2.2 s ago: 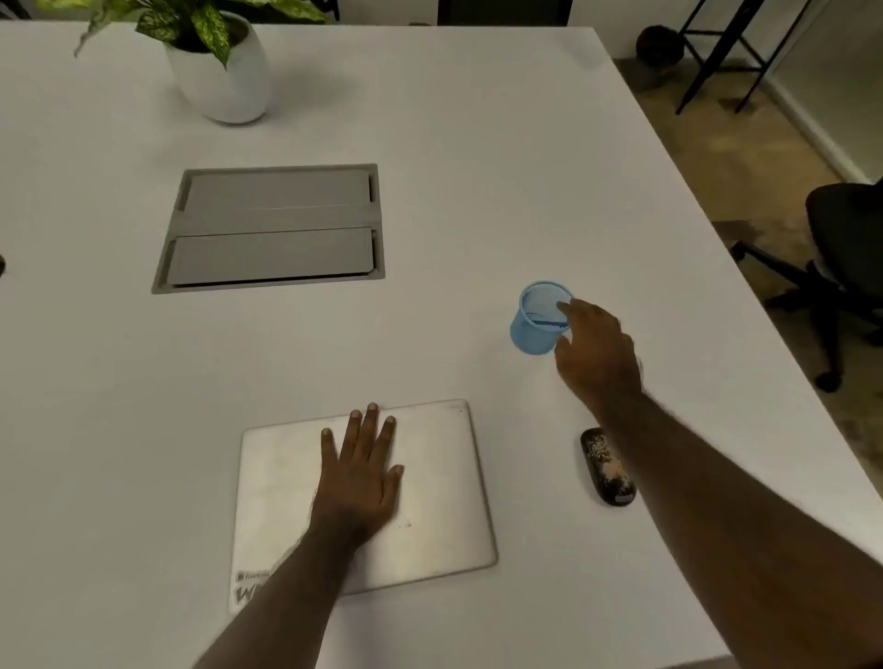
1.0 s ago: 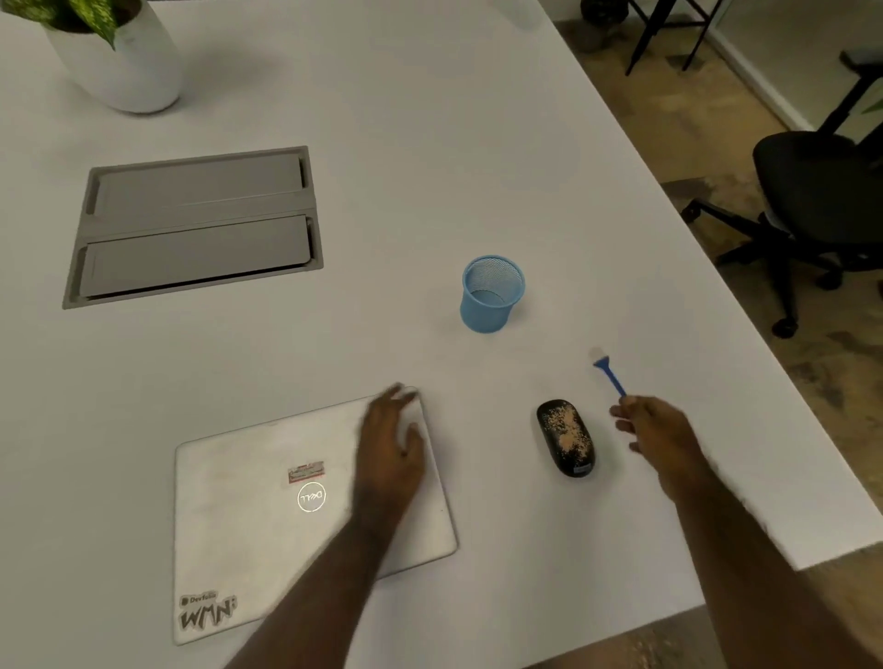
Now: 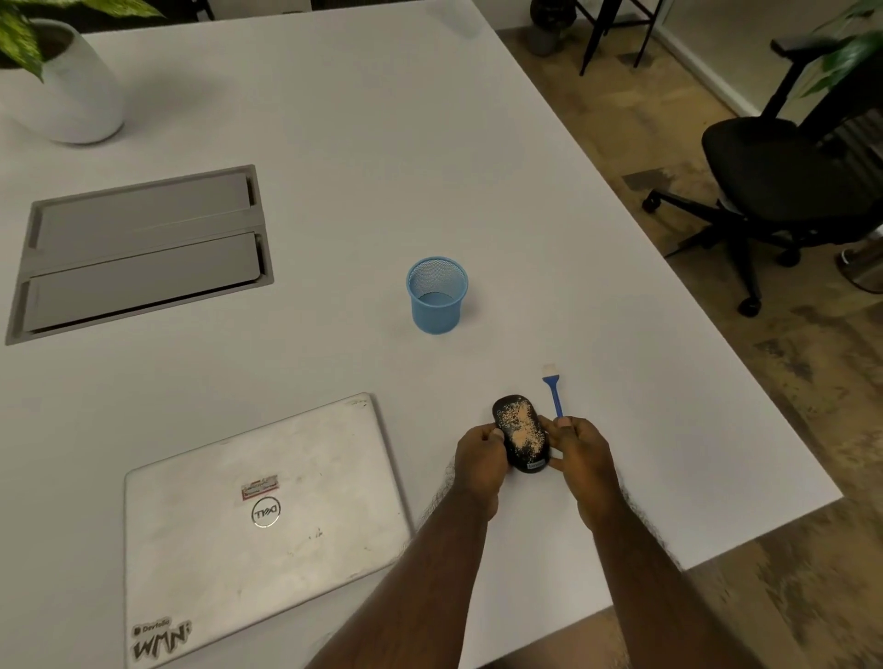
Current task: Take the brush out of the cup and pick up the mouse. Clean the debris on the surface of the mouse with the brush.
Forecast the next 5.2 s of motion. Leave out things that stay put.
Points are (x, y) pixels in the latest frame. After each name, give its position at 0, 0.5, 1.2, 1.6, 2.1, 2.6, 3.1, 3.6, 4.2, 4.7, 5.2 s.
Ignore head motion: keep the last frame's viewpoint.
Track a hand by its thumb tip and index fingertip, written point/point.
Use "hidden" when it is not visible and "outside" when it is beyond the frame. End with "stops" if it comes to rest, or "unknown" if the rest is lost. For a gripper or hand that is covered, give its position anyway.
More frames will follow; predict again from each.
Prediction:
small blue brush with white bristles: (556, 400) (575, 417) outside outside hidden hidden hidden hidden hidden hidden hidden
black Lenovo computer mouse: (521, 433) (524, 451) (575, 614) outside outside outside outside outside outside outside outside
left hand: (495, 437)/(515, 435) (499, 448)/(521, 443) (542, 585)/(585, 608) outside outside outside outside outside outside outside outside
right hand: (562, 421)/(549, 422) (582, 445)/(564, 442) outside outside unknown

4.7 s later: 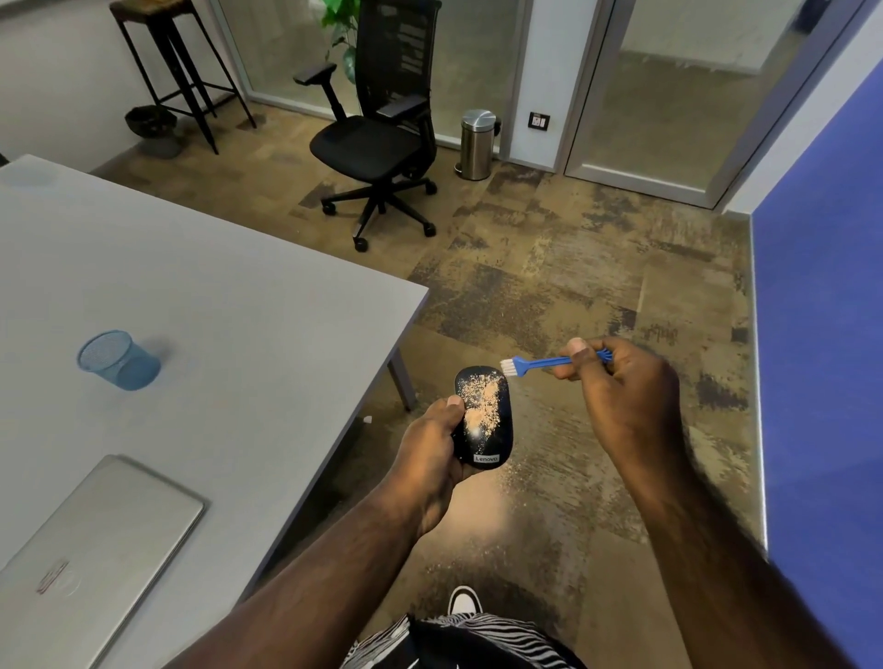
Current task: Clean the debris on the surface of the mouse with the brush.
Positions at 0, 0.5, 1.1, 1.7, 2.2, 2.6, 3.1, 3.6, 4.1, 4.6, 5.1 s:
small blue brush with white bristles: (555, 361) (555, 352) (558, 356) (551, 362) (544, 359) (564, 358) (555, 401) (560, 402) (576, 391) (570, 405) (556, 425)
left hand: (458, 403)/(485, 400) (462, 403)/(489, 401) (466, 404)/(492, 402) (469, 408)/(494, 408) (468, 411)/(493, 410) (461, 406)/(492, 403) (450, 394)/(500, 403) (461, 384)/(508, 390) (458, 386)/(507, 394) stops
right hand: (576, 339)/(560, 358) (573, 331)/(563, 346) (578, 332)/(566, 356) (570, 338)/(558, 363) (559, 338)/(550, 357) (588, 334)/(571, 350) (589, 373)/(565, 388) (582, 385)/(569, 403) (597, 373)/(584, 394) (593, 381)/(582, 402) (583, 408)/(565, 418)

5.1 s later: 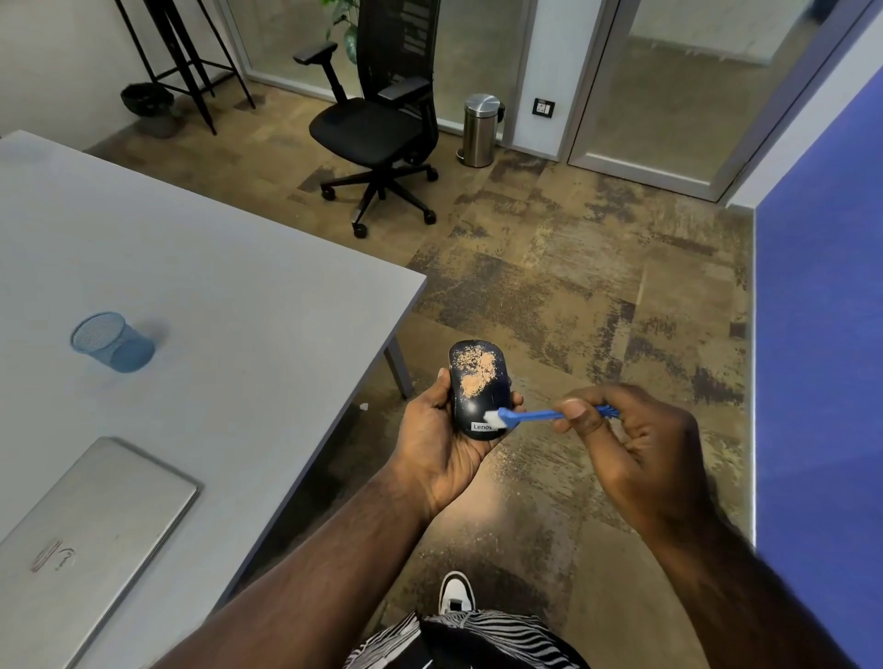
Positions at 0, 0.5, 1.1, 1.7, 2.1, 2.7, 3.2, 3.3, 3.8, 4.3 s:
small blue brush with white bristles: (548, 415) (525, 426) (568, 388) (573, 364) (563, 362) (568, 358) (555, 368) (564, 360) (549, 369) (552, 369)
black Lenovo computer mouse: (480, 390) (486, 390) (486, 394) (499, 406) (499, 407) (504, 411) stops
left hand: (448, 369)/(499, 378) (453, 369)/(506, 377) (455, 375)/(506, 383) (467, 382)/(519, 394) (468, 384)/(520, 396) stops
right hand: (575, 399)/(558, 409) (547, 422)/(534, 419) (596, 379)/(582, 385) (599, 343)/(585, 360) (583, 342)/(574, 359) (590, 334)/(578, 343) (571, 345)/(563, 352) (582, 337)/(573, 347) (564, 350)/(558, 360) (566, 345)/(559, 354)

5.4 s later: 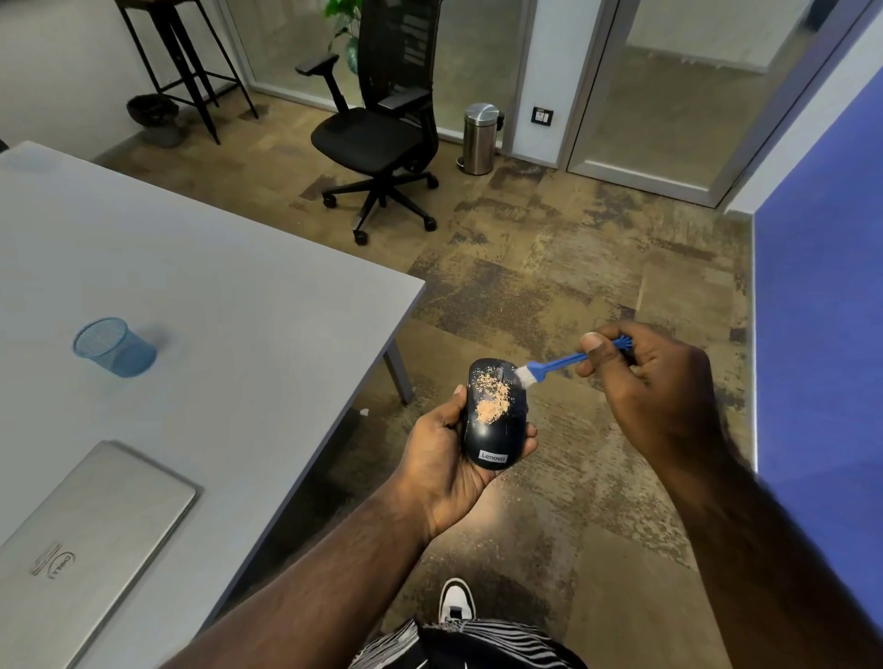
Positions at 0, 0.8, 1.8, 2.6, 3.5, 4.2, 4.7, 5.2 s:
small blue brush with white bristles: (570, 360) (567, 362) (565, 361) (550, 368) (546, 366) (549, 355) (544, 352) (557, 366)
right hand: (591, 333)/(581, 349) (586, 343)/(573, 348) (586, 345)/(576, 353) (573, 342)/(559, 355) (563, 344)/(553, 346) (567, 338)/(557, 342) (554, 345)/(548, 340) (577, 341)/(562, 343)

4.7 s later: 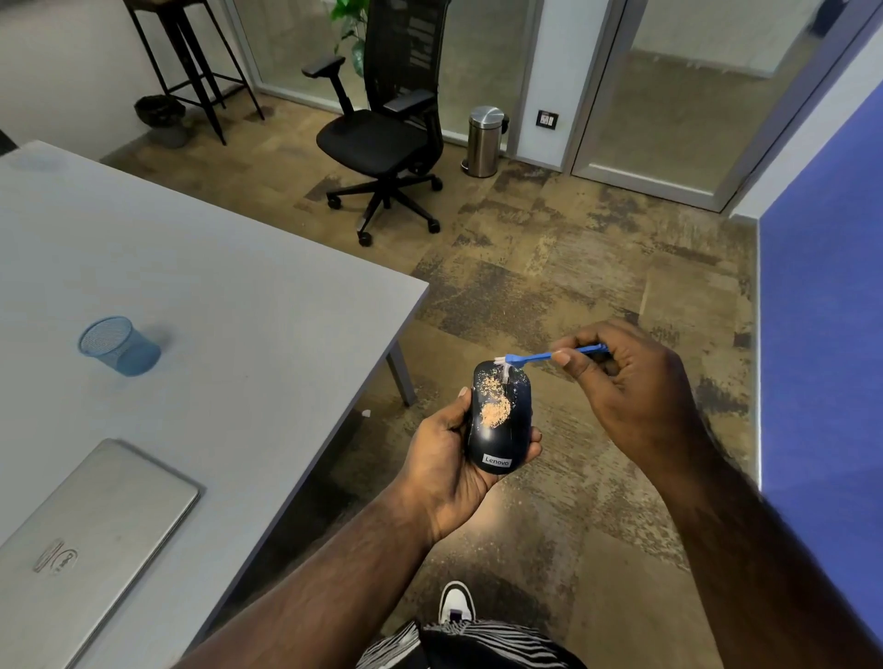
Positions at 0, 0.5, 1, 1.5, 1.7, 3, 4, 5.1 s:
small blue brush with white bristles: (548, 356) (562, 370) (561, 370) (568, 374) (566, 365) (559, 352) (558, 365) (544, 394)
right hand: (558, 350)/(552, 345) (581, 346)/(567, 347) (584, 340)/(568, 345) (591, 345)/(580, 350) (581, 340)/(571, 346) (573, 332)/(565, 332) (576, 338)/(560, 341) (557, 374)/(550, 373)

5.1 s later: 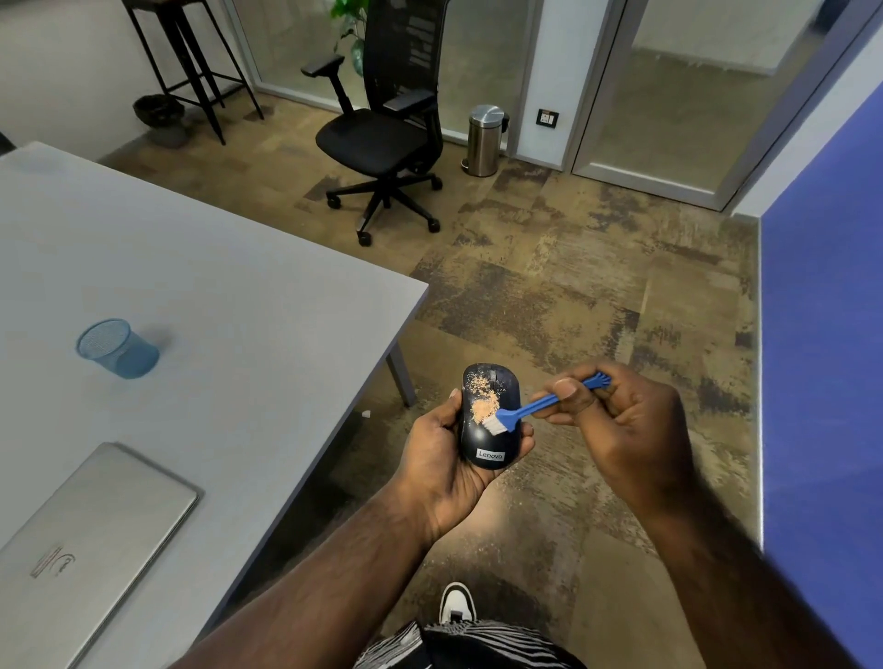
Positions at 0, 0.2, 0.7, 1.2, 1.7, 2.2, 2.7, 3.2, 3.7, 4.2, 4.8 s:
small blue brush with white bristles: (545, 401) (548, 388) (563, 359) (551, 368) (550, 369) (557, 367) (542, 384) (550, 356) (554, 366) (550, 363) (558, 364)
left hand: (461, 390)/(514, 404) (465, 390)/(521, 408) (467, 394)/(522, 412) (472, 395)/(524, 412) stops
right hand: (558, 381)/(551, 380) (569, 365)/(554, 360) (582, 336)/(570, 333) (563, 345)/(550, 338) (565, 342)/(551, 342) (571, 342)/(557, 336) (558, 360)/(547, 363) (567, 333)/(554, 324) (570, 340)/(557, 334) (563, 336)/(552, 338) (574, 336)/(558, 340)

